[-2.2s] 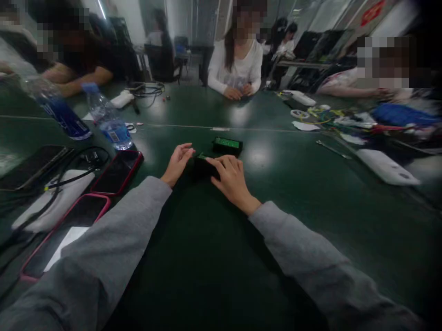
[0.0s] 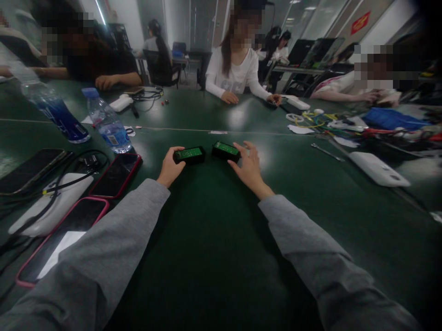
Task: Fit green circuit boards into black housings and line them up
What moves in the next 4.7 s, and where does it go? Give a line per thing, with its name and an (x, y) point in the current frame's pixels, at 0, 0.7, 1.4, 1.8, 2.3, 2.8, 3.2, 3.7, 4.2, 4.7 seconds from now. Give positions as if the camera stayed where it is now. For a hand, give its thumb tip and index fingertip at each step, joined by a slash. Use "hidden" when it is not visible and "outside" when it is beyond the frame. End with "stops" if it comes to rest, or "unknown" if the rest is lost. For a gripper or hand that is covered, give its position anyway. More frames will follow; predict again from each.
black plastic housing: (226, 153) (219, 157) (213, 163) (211, 164) (215, 169) (213, 169) stops
green circuit board with small display: (227, 148) (220, 157) (213, 162) (211, 162) (215, 164) (213, 165) stops
left hand: (184, 164)/(183, 149) (192, 159)/(188, 143) (215, 172)/(210, 167) (212, 170)/(208, 165) (216, 177)/(211, 167) (214, 174)/(208, 166) (214, 175)/(207, 167) (212, 170)/(208, 167) (213, 171)/(208, 166) (212, 174)/(207, 167)
right hand: (230, 161)/(234, 145) (231, 157)/(226, 159) (223, 165)/(216, 168) (222, 165)/(217, 167) (217, 176)/(215, 166) (216, 175)/(216, 165) (215, 176)/(215, 167) stops

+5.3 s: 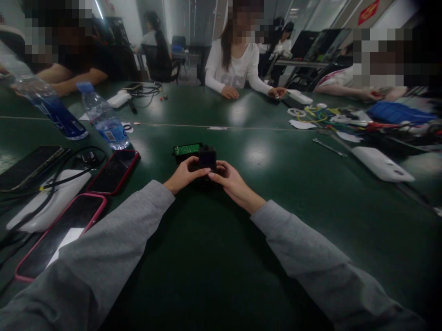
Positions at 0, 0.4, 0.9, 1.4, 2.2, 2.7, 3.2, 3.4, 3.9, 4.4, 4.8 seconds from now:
black plastic housing: (207, 165) (214, 163) (213, 163) (214, 163) (214, 163) (213, 164) (213, 164) (213, 163) (240, 150) (227, 159) (228, 158)
green circuit board with small display: (207, 162) (214, 159) (213, 160) (214, 160) (214, 160) (213, 160) (213, 160) (213, 160) (220, 155) (226, 150) (228, 154)
left hand: (211, 171)/(207, 162) (212, 171)/(208, 161) (212, 170)/(209, 162) (212, 171)/(208, 162) (212, 171)/(210, 161) (212, 171)/(209, 162) (212, 171)/(209, 161) (212, 171)/(209, 161) (208, 168)/(207, 158) (209, 171)/(210, 166) (189, 152)/(185, 144)
right hand: (209, 175)/(212, 165) (215, 169)/(215, 162) (215, 169)/(214, 162) (215, 169)/(215, 163) (215, 169)/(215, 162) (215, 170)/(215, 163) (215, 170)/(215, 163) (214, 170)/(215, 163) (234, 157)/(246, 146) (226, 166)/(227, 153) (230, 162)/(234, 146)

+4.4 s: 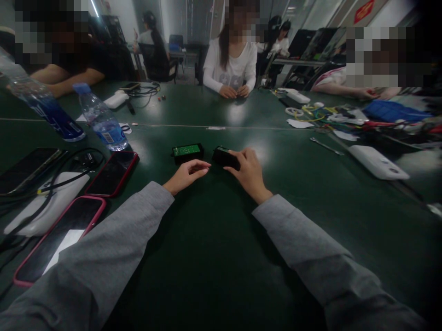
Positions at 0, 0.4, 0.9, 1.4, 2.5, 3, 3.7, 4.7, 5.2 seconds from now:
black plastic housing: (187, 154) (190, 153) (188, 153) (188, 158) (184, 173) stops
black plastic housing: (227, 159) (227, 159) (225, 158) (226, 157) (217, 167) (213, 170) (211, 169) (227, 155) (229, 154)
green circuit board with small display: (186, 150) (190, 149) (188, 149) (188, 153) (183, 169) stops
green circuit board with small display: (225, 151) (227, 155) (226, 154) (227, 153) (216, 165) (211, 166) (210, 165) (228, 151) (230, 149)
left hand: (208, 172)/(210, 167) (188, 153)/(184, 145) (182, 152)/(173, 144) (177, 151)/(173, 144) (181, 159)/(189, 153) (182, 158)/(190, 155) (183, 159)/(191, 155) (182, 158)/(190, 155) (182, 158)/(188, 152)
right hand: (225, 166)/(226, 153) (229, 163)/(233, 147) (227, 165)/(232, 148) (227, 164)/(234, 149) (219, 176)/(219, 159) (216, 178)/(214, 160) (214, 178)/(213, 160) (229, 167)/(236, 152) (230, 166)/(241, 149)

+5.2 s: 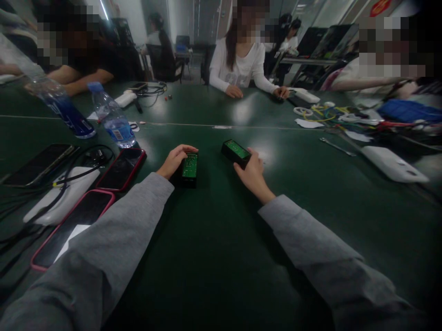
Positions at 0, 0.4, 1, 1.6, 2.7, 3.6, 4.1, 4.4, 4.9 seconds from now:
black plastic housing: (189, 171) (188, 170) (197, 160) (197, 161) (199, 157) stops
black plastic housing: (235, 154) (235, 153) (229, 155) (226, 156) stops
green circuit board with small display: (190, 165) (189, 166) (198, 156) (199, 156) (200, 153) stops
green circuit board with small display: (236, 149) (236, 149) (229, 151) (228, 151) (222, 151) stops
left hand: (188, 156)/(195, 151) (190, 186)/(188, 150) (202, 172)/(192, 144) (203, 178)/(195, 143) (205, 174)/(197, 146) (203, 172)/(197, 147) stops
right hand: (236, 165)/(247, 149) (237, 165)/(246, 149) (227, 167)/(236, 151) (227, 168)/(235, 149) (222, 170)/(222, 153) (222, 170)/(223, 152) (220, 170)/(232, 145) (218, 171)/(234, 144) (220, 169)/(230, 146)

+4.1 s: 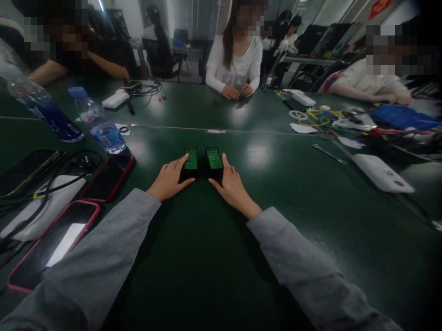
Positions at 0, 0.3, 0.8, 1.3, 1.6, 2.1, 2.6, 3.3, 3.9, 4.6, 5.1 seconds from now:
right hand: (210, 179)/(223, 154) (208, 179)/(224, 152) (210, 178)/(220, 154) (211, 178)/(212, 160) (211, 178)/(212, 161) (212, 178)/(211, 161) (212, 178)/(211, 161) (213, 178)/(212, 161) (212, 178)/(223, 156) (215, 171)/(223, 151) (212, 171)/(216, 154)

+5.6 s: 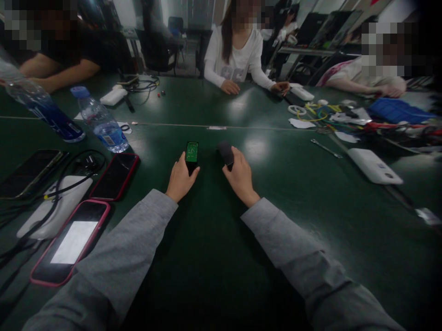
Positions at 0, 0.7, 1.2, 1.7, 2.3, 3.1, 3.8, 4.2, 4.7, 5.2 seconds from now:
black plastic housing: (191, 157) (192, 158) (192, 156) (193, 157) (194, 157) (199, 157) (198, 156) (197, 155) (176, 140) (180, 154)
black plastic housing: (226, 155) (221, 155) (221, 155) (221, 155) (221, 155) (221, 155) (235, 153) (239, 153) (228, 144) (225, 155)
green circuit board with small display: (218, 154) (221, 150) (221, 150) (221, 150) (221, 150) (222, 150) (236, 149) (239, 149) stops
left hand: (198, 169)/(187, 150) (197, 168)/(188, 147) (194, 163)/(189, 155) (197, 163)/(187, 153) (190, 161)/(187, 159) (208, 174)/(203, 152) (206, 170)/(205, 149) (205, 168)/(205, 148) (190, 154)/(181, 134) (188, 157)/(184, 143)
right hand: (228, 165)/(231, 147) (216, 168)/(217, 149) (217, 168)/(218, 150) (217, 168)/(218, 151) (217, 169)/(218, 151) (219, 167)/(224, 148) (230, 162)/(238, 146) (232, 161)/(241, 146) (222, 159)/(233, 140) (221, 159)/(228, 145)

